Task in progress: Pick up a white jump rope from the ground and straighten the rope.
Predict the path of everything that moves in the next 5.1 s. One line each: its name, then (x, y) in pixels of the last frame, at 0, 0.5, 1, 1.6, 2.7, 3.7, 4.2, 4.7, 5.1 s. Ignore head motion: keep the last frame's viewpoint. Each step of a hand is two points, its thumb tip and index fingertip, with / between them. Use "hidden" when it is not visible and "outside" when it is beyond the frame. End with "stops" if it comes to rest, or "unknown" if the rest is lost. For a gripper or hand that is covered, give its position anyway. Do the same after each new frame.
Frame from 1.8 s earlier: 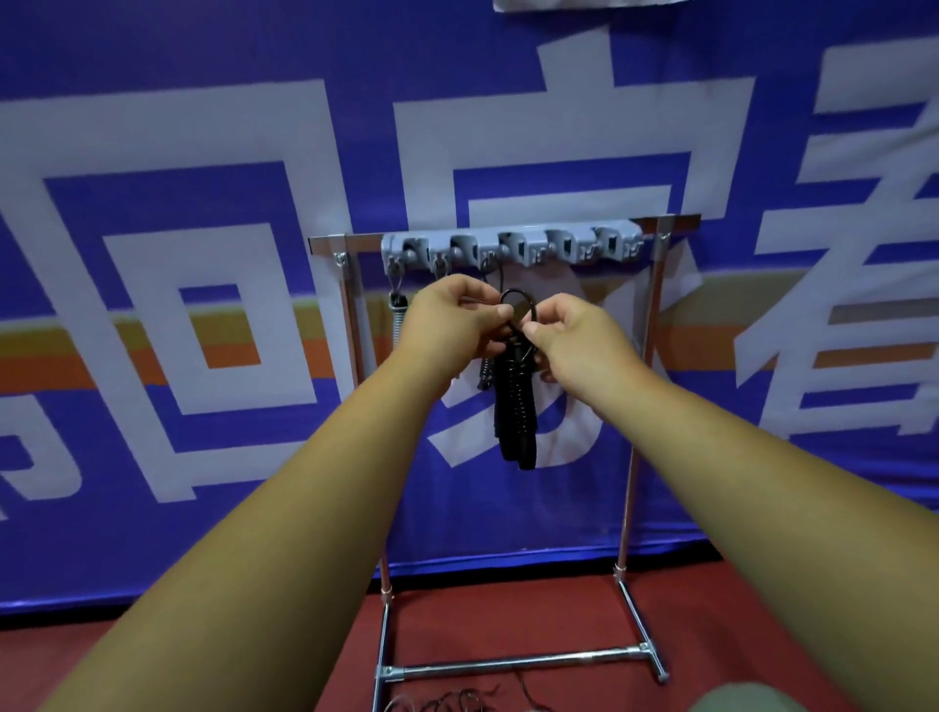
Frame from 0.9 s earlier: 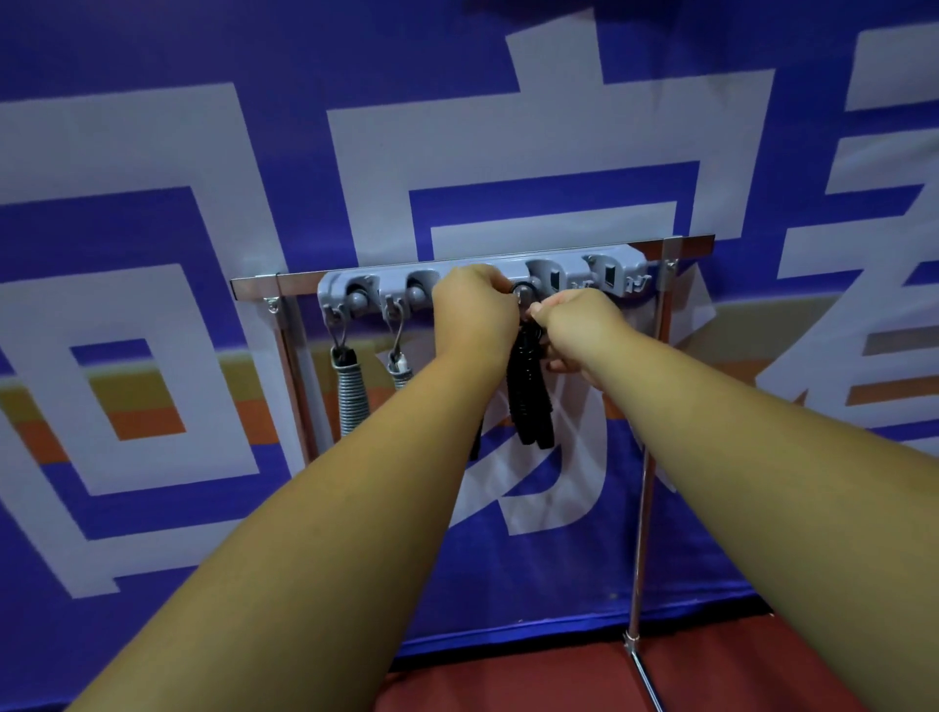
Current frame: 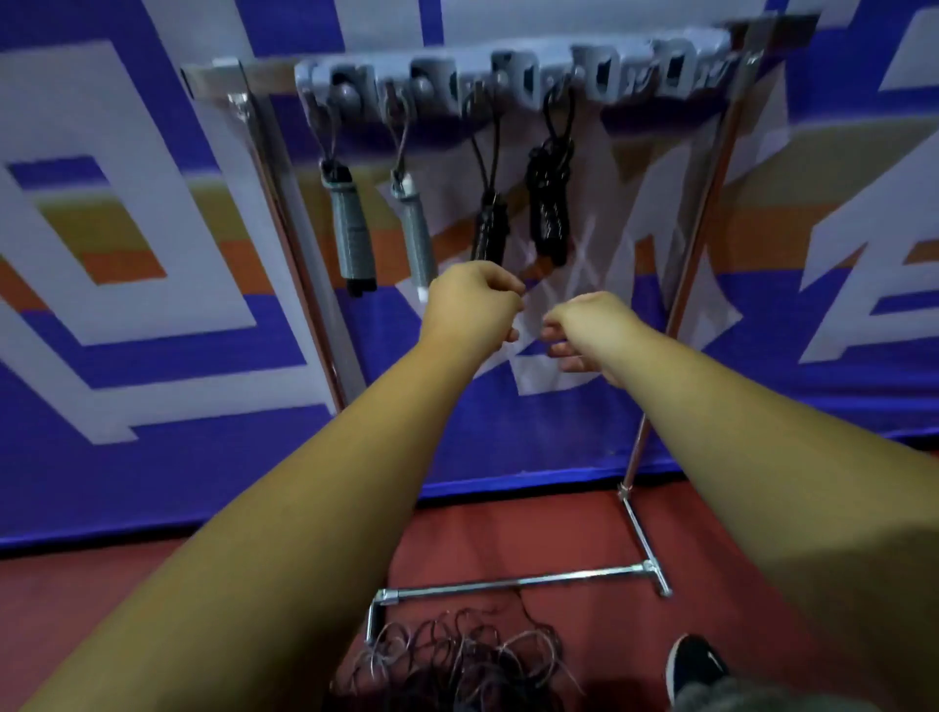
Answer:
white-handled jump rope with gray cord: (458, 656) (458, 656) (458, 656) (458, 656) (463, 666) (436, 674) (422, 690) (440, 699) (446, 664)
left hand: (509, 303)/(523, 293) (465, 515)/(471, 512) (448, 643)/(454, 650) (453, 638)/(457, 634) (459, 689)/(458, 664) (486, 520)/(489, 508) (444, 491)/(462, 473) (485, 548)/(492, 564) (441, 459)/(454, 464)
right hand: (554, 322)/(544, 325) (500, 537)/(491, 542) (501, 655)/(491, 668) (493, 673)/(475, 658) (527, 698)/(527, 685) (451, 595)/(465, 563) (466, 478)/(461, 494) (485, 450)/(481, 470) (479, 533)/(465, 521)

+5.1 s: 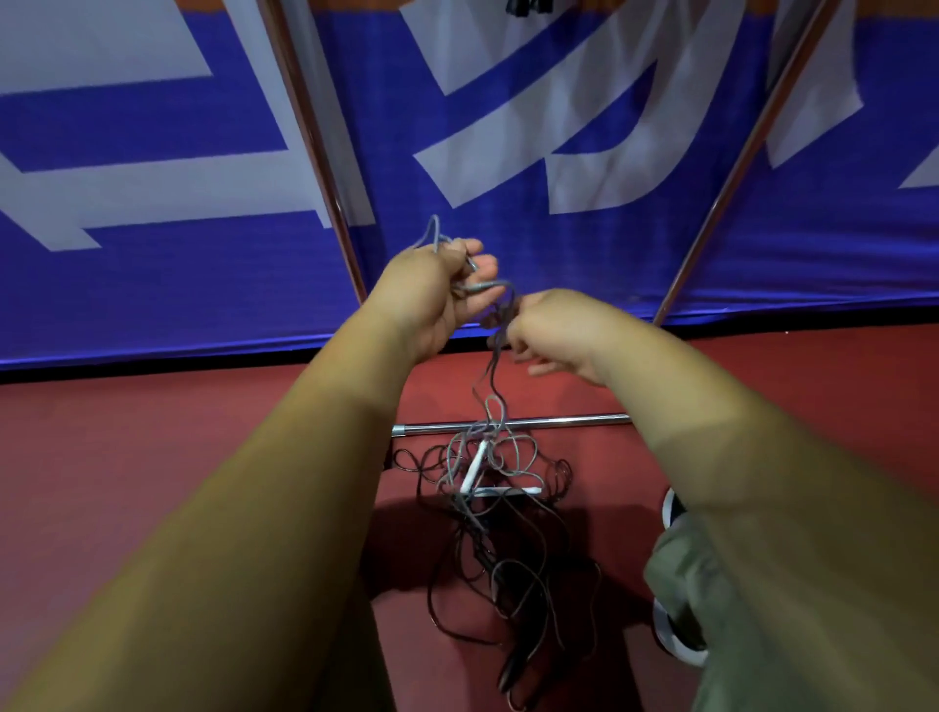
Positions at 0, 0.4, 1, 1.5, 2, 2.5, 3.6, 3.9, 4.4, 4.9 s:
white-handled jump rope with gray cord: (489, 426) (471, 406) (492, 402) (487, 367) (510, 339) (521, 303) (610, 397) (582, 406) (562, 403) (552, 382)
left hand: (462, 249)/(479, 254) (399, 197)/(465, 243) (498, 291)/(514, 309) (440, 227)/(464, 244) (510, 353)/(520, 342) (453, 321)/(486, 301) (410, 309)/(428, 307) (454, 291)/(456, 285) (430, 231)/(443, 215) (511, 367)/(537, 355)
right hand: (505, 340)/(488, 329) (480, 292)/(483, 309) (551, 255)/(526, 250) (486, 319)/(479, 335) (530, 257)/(517, 275) (570, 266)/(549, 258) (579, 302)/(571, 309) (532, 333)/(525, 341) (493, 349)/(476, 354) (526, 250)/(520, 254)

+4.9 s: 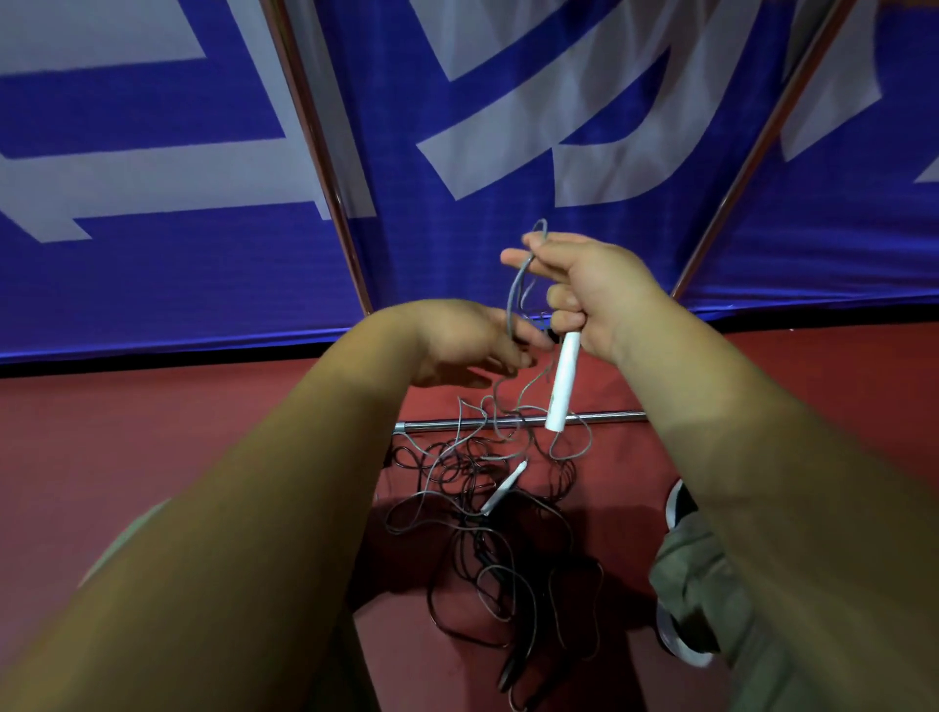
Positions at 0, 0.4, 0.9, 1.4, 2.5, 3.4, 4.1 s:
white-handled jump rope with gray cord: (562, 382) (570, 393) (557, 389) (579, 375) (542, 365) (517, 397) (505, 379)
left hand: (518, 366)/(545, 353) (477, 255)/(497, 266) (460, 332)/(497, 309) (531, 343)/(546, 355) (478, 346)/(500, 346) (521, 321)/(522, 332) (533, 352)/(521, 348)
right hand: (535, 244)/(528, 248) (545, 323)/(515, 317) (519, 260)/(505, 266) (573, 236)/(551, 244) (530, 249)/(515, 251) (543, 300)/(549, 307) (540, 290)/(547, 314)

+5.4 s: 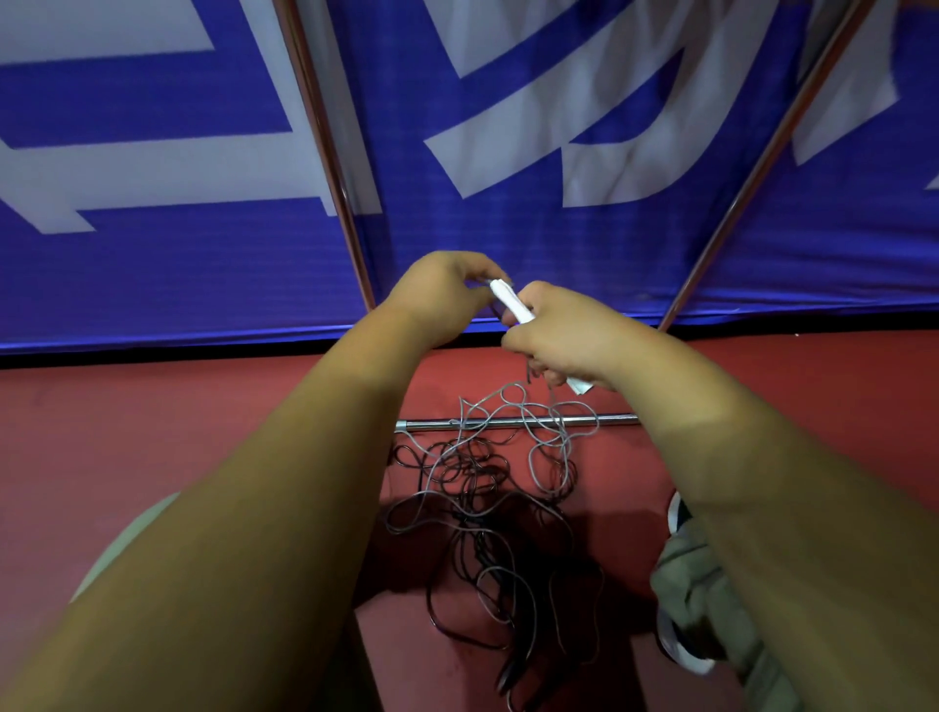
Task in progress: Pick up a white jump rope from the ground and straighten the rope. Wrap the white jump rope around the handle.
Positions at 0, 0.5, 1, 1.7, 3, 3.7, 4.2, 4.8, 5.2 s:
white-handled jump rope with gray cord: (521, 313) (529, 262) (550, 211) (530, 207) (621, 162) (530, 258) (550, 251) (509, 300) (485, 375)
left hand: (494, 291)/(503, 284) (483, 217)/(479, 237) (504, 268)/(518, 247) (490, 188)/(501, 187) (525, 292)/(544, 332) (483, 280)/(487, 283) (478, 297)/(486, 296) (479, 292)/(483, 292) (476, 330)/(489, 318)
right hand: (511, 341)/(509, 328) (542, 293)/(552, 284) (550, 230)/(557, 243) (486, 254)/(493, 232) (576, 160)/(561, 169) (510, 293)/(502, 302) (515, 269)/(511, 307) (499, 345)/(477, 381) (521, 432)/(513, 446)

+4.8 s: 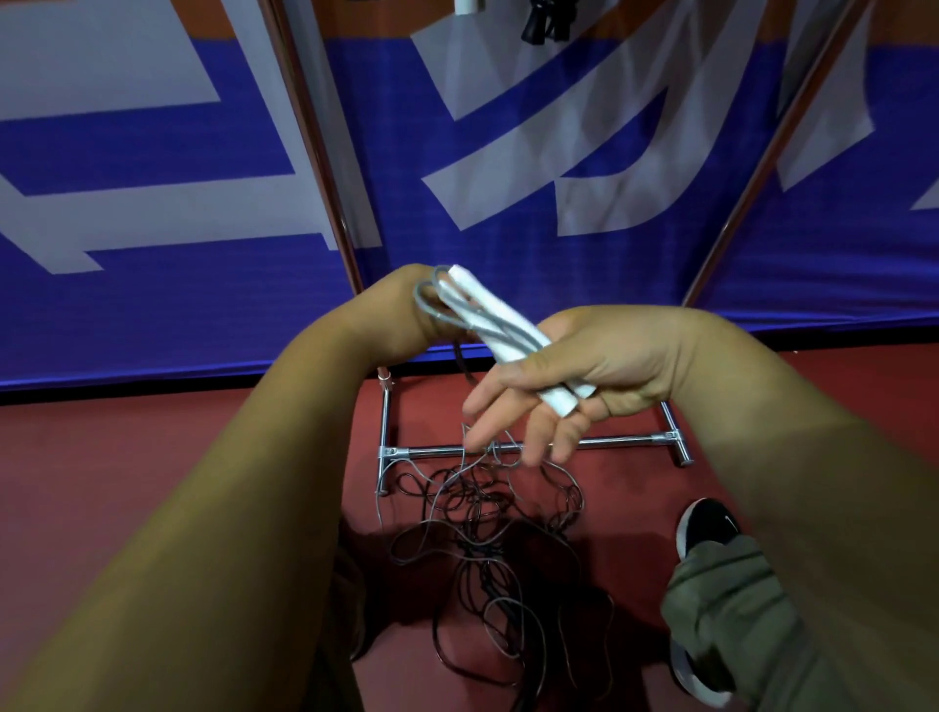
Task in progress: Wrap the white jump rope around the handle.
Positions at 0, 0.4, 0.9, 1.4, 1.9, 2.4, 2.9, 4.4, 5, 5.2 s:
white-handled jump rope with gray cord: (508, 335) (486, 410) (530, 350) (545, 281) (515, 291) (512, 281) (535, 292) (488, 371) (528, 346) (527, 318)
left hand: (479, 326)/(482, 327) (476, 365)/(489, 353) (498, 360)/(520, 346) (492, 365)/(507, 372) (512, 253)/(519, 298) (507, 245)/(499, 274) (513, 294)/(523, 347) (491, 338)/(498, 327) (507, 342)/(517, 327) (497, 357)/(507, 345)
right hand: (499, 381)/(479, 416) (524, 466)/(516, 480) (526, 388)/(515, 377) (526, 312)/(524, 302) (513, 331)/(510, 312) (497, 334)/(498, 311) (549, 328)/(551, 340) (519, 404)/(563, 422) (533, 384)/(532, 370) (542, 351)/(532, 344)

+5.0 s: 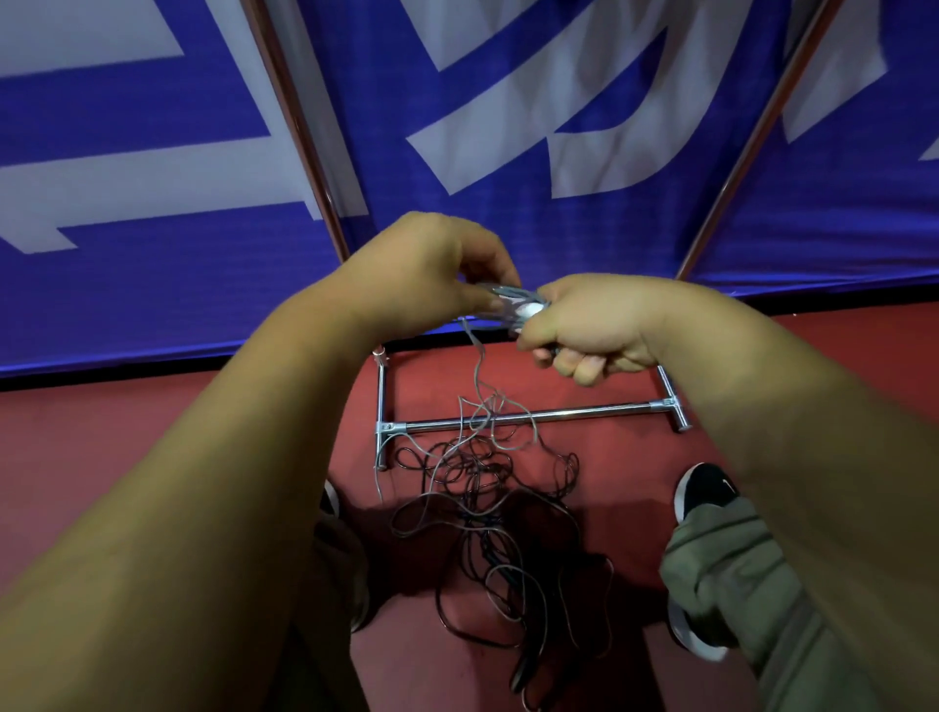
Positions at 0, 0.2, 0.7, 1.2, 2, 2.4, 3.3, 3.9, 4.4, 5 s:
white-handled jump rope with gray cord: (522, 310) (520, 281) (543, 228) (524, 227) (499, 251) (480, 346) (490, 354) (519, 319) (537, 250) (545, 222)
left hand: (500, 306)/(510, 290) (490, 323)/(500, 309) (525, 249)/(515, 278) (510, 322)/(511, 313) (497, 305)/(500, 297) (499, 294)/(510, 278) (479, 304)/(510, 279) (467, 322)/(484, 308) (508, 251)/(515, 273) (499, 239)/(503, 276)
right hand: (528, 350)/(527, 336) (537, 315)/(527, 309) (549, 183)/(535, 249) (519, 235)/(535, 250) (509, 273)/(518, 280) (509, 377)/(510, 378) (501, 383)/(496, 389) (537, 349)/(534, 344) (539, 292)/(526, 282) (550, 186)/(527, 236)

